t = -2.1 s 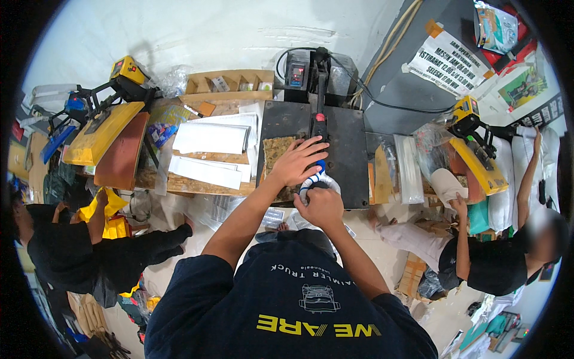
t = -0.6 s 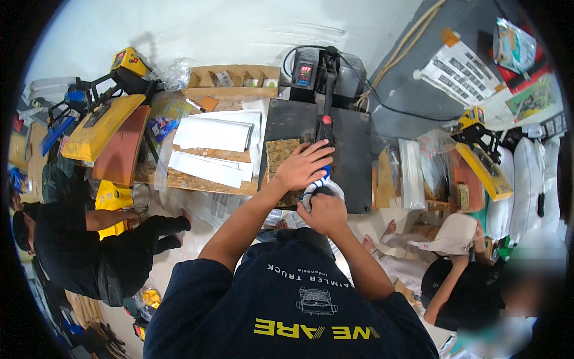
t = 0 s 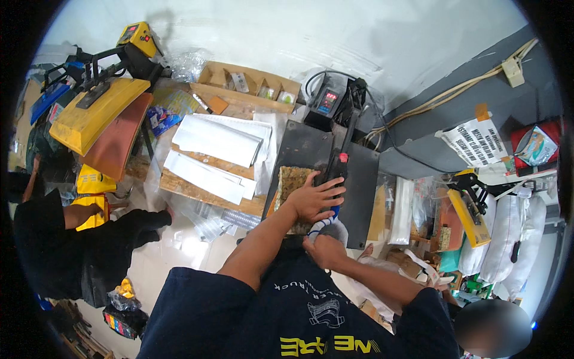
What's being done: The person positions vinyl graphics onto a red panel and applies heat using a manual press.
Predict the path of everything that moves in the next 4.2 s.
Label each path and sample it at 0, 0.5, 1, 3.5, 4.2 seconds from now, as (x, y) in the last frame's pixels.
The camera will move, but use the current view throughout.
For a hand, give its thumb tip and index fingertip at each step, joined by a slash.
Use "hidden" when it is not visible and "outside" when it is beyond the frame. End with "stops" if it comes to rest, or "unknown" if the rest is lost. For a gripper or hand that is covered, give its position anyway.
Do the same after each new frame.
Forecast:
left hand: (332, 215)/(339, 201) (331, 216)/(338, 203) (332, 215)/(340, 203) (263, 213)/(255, 213) (271, 232)/(272, 234)
right hand: (306, 245)/(311, 246) (302, 246)/(315, 251) (308, 247)/(306, 244) (421, 214)/(427, 198) (291, 262)/(283, 264)

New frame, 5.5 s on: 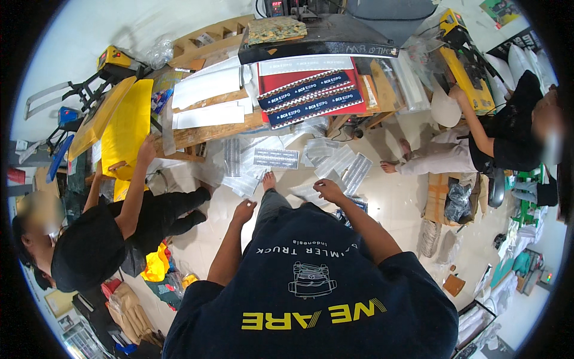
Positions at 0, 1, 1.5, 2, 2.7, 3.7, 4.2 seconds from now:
bunch of navy printed strips: (309, 98) (324, 99) (320, 97) (338, 182) hidden hidden hidden
left hand: (256, 203)/(252, 205) (222, 176)/(220, 178) (210, 169)/(210, 171) (150, 112)/(153, 115) (288, 179)/(283, 178) (272, 176)/(267, 175) (246, 170)/(239, 174)
right hand: (314, 187)/(316, 185) (275, 124)/(275, 108) (274, 115)/(276, 112) (350, 231)/(356, 228) (309, 257)/(308, 257) (328, 250)/(327, 248) (328, 139)/(332, 134)

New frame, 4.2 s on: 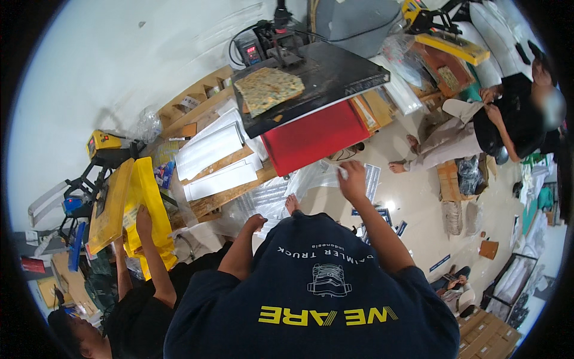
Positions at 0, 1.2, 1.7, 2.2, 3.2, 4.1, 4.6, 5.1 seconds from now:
white transfer paper sheet: hidden hidden (307, 133) (329, 184) (325, 183) hidden hidden hidden
bunch of navy printed strips: hidden hidden (276, 132) (276, 132) (282, 129) (302, 144) (352, 214) (376, 240)
left hand: (269, 218)/(263, 224) (254, 217)/(253, 219) (269, 181)/(279, 185) (304, 219)/(303, 219) (241, 143)/(252, 145) (271, 182)/(277, 189) (257, 234)/(254, 234) (281, 211)/(280, 209)
right hand: (340, 173)/(342, 167) (267, 152)/(269, 148) (320, 181)/(321, 177) (340, 226)/(341, 224) (368, 235)/(367, 233) (312, 161)/(307, 166) (367, 229)/(369, 228) (366, 274)/(364, 274)

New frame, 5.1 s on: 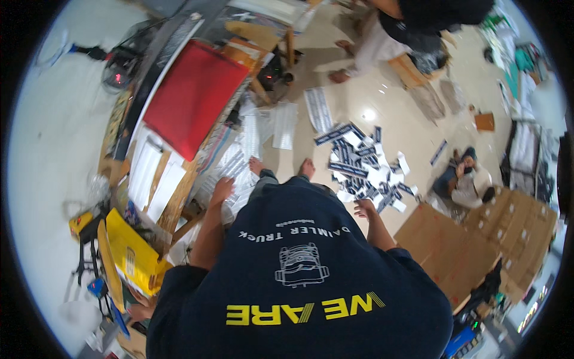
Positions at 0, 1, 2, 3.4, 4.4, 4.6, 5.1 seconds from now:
blank white fabric strip: (165, 191) (169, 192) (159, 169) (191, 94) (205, 104) stops
blank white fabric strip: hidden hidden (151, 166) (184, 94) (192, 96) (190, 95) (164, 102)
left hand: (234, 183)/(233, 182) (188, 187)/(175, 180) (162, 183)/(146, 174) (170, 130)/(170, 132) (167, 135)/(166, 139) (169, 132)/(163, 137) (152, 122)/(148, 127)
right hand: (354, 201)/(354, 202) (313, 127)/(311, 127) (217, 130)/(228, 133) (221, 58)/(218, 56) (221, 64)/(222, 58) (211, 62)/(217, 56) (194, 48)/(194, 41)

